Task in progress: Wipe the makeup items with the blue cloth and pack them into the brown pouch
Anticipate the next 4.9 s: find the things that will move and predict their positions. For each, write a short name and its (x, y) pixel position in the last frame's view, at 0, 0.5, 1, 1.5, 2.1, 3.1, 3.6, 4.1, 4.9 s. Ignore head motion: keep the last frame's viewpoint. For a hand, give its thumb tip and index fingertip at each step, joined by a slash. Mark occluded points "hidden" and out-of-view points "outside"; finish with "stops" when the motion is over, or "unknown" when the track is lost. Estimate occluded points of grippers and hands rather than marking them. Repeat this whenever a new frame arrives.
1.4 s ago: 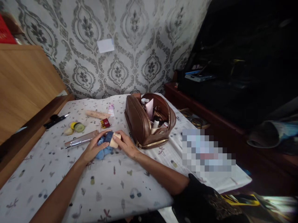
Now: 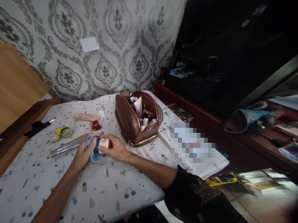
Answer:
blue cloth: (94, 154) (91, 152) (92, 151) (84, 143) (90, 156) (112, 114) (120, 96) (114, 105) (121, 100)
cream jar with dark blue lid: (101, 145) (100, 146) (100, 145) (98, 150) (98, 149) (112, 106) (131, 87) (130, 85) (131, 90)
right hand: (99, 146)/(101, 140) (97, 156)/(97, 139) (96, 154)/(100, 140) (94, 163)/(96, 145) (94, 162)/(94, 139) (103, 113)/(110, 95) (128, 84)/(133, 83) (125, 81)/(134, 79) (126, 92)/(132, 84)

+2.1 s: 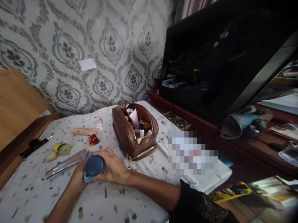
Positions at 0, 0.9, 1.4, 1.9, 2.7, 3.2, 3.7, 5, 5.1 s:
blue cloth: (87, 175) (108, 128) (116, 110) (111, 118) (117, 113) (115, 113) (116, 113) hidden hidden
cream jar with dark blue lid: (95, 167) (107, 122) (125, 101) (124, 99) (126, 103) (123, 112) hidden (125, 111) (125, 111)
right hand: (90, 182)/(90, 155) (98, 130)/(105, 111) (121, 99)/(127, 97) (120, 96)/(128, 93) (121, 106)/(126, 98) (125, 117)/(121, 110) (123, 112)/(121, 112) (140, 107)/(138, 104) (142, 111)/(138, 108)

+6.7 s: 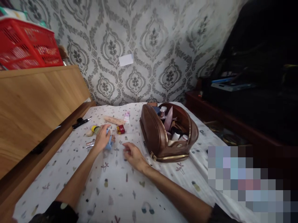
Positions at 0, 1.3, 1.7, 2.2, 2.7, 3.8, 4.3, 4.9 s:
blue cloth: (109, 142) (120, 162) (116, 160) (124, 159) (122, 162) (123, 164) (135, 161) (142, 148)
red jar with gold lid: (121, 129) (130, 144) (123, 149) (126, 143) (125, 148) (129, 148) (141, 145) (168, 128)
left hand: (109, 130)/(112, 125) (126, 140)/(129, 142) (120, 134)/(123, 143) (122, 135)/(126, 136) (126, 138)/(126, 141) (129, 133)/(133, 138) (138, 127)/(145, 135) (153, 126)/(158, 125)
right hand: (125, 152)/(121, 146) (126, 147)/(126, 141) (125, 149)/(125, 145) (124, 148)/(128, 139) (122, 157)/(125, 143) (126, 159)/(125, 138) (139, 158)/(138, 136) (166, 135)/(165, 117)

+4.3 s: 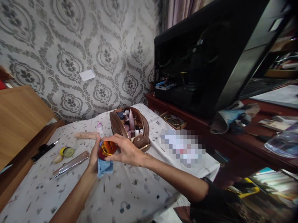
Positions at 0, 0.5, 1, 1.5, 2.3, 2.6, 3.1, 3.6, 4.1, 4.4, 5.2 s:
blue cloth: (105, 167) (110, 153) (110, 155) (110, 156) (109, 158) (108, 159) (107, 159) (100, 168) (77, 168) (69, 167) (72, 166)
red jar with gold lid: (107, 149) (122, 128) (124, 123) stops
small jar with dark green lid: (68, 152) (68, 152) (68, 152) (68, 152) (68, 152) (68, 152) (68, 152) (68, 152) (70, 151) (72, 150) (75, 147)
left hand: (102, 135)/(111, 140) (116, 130)/(120, 127) (113, 132)/(120, 125) (113, 132)/(120, 126) (113, 134)/(119, 126) (113, 134)/(119, 126) (113, 135)/(118, 125) (105, 143)/(109, 138) (76, 147)/(79, 145) (69, 149)/(70, 149) (77, 147)/(75, 146)
right hand: (104, 162)/(101, 142) (121, 134)/(120, 120) (126, 126)/(123, 120) (124, 123)/(123, 124) (126, 129)/(124, 130) (125, 130)/(124, 130) (129, 129)/(124, 129) (105, 158)/(111, 158) (97, 172)/(99, 175) (97, 169)/(101, 173) (96, 164)/(95, 164)

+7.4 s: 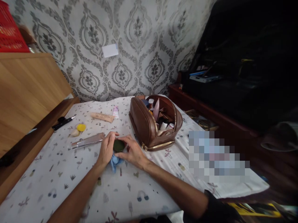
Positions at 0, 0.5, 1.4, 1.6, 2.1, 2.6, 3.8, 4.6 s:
blue cloth: (115, 162) (113, 161) (115, 161) (116, 161) (116, 162) (116, 161) (132, 161) (147, 150)
small jar with dark green lid: (119, 146) (116, 149) (120, 143) (120, 142) (122, 141) (122, 141) (140, 138) (171, 108)
left hand: (114, 133)/(119, 137) (112, 131)/(116, 139) (115, 134)/(120, 137) (115, 134)/(120, 138) (116, 135)/(119, 136) (116, 136)/(119, 135) (126, 128)/(132, 130) (154, 127)/(156, 125)
right hand: (113, 155)/(115, 140) (115, 158)/(114, 143) (116, 150)/(118, 139) (116, 149)/(119, 136) (117, 145)/(120, 140) (116, 146)/(120, 140) (134, 148)/(132, 130) (166, 115)/(164, 105)

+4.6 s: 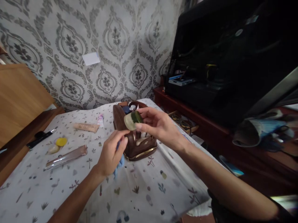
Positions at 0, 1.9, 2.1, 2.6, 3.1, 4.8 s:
blue cloth: (119, 165) hidden hidden hidden (107, 168) hidden
small jar with dark green lid: (133, 120) hidden hidden hidden (138, 128) (138, 128)
left hand: (125, 138)/(131, 134) (132, 157)/(138, 141) (132, 158)/(138, 141) (131, 158)/(137, 141) (113, 162)/(114, 146) unknown

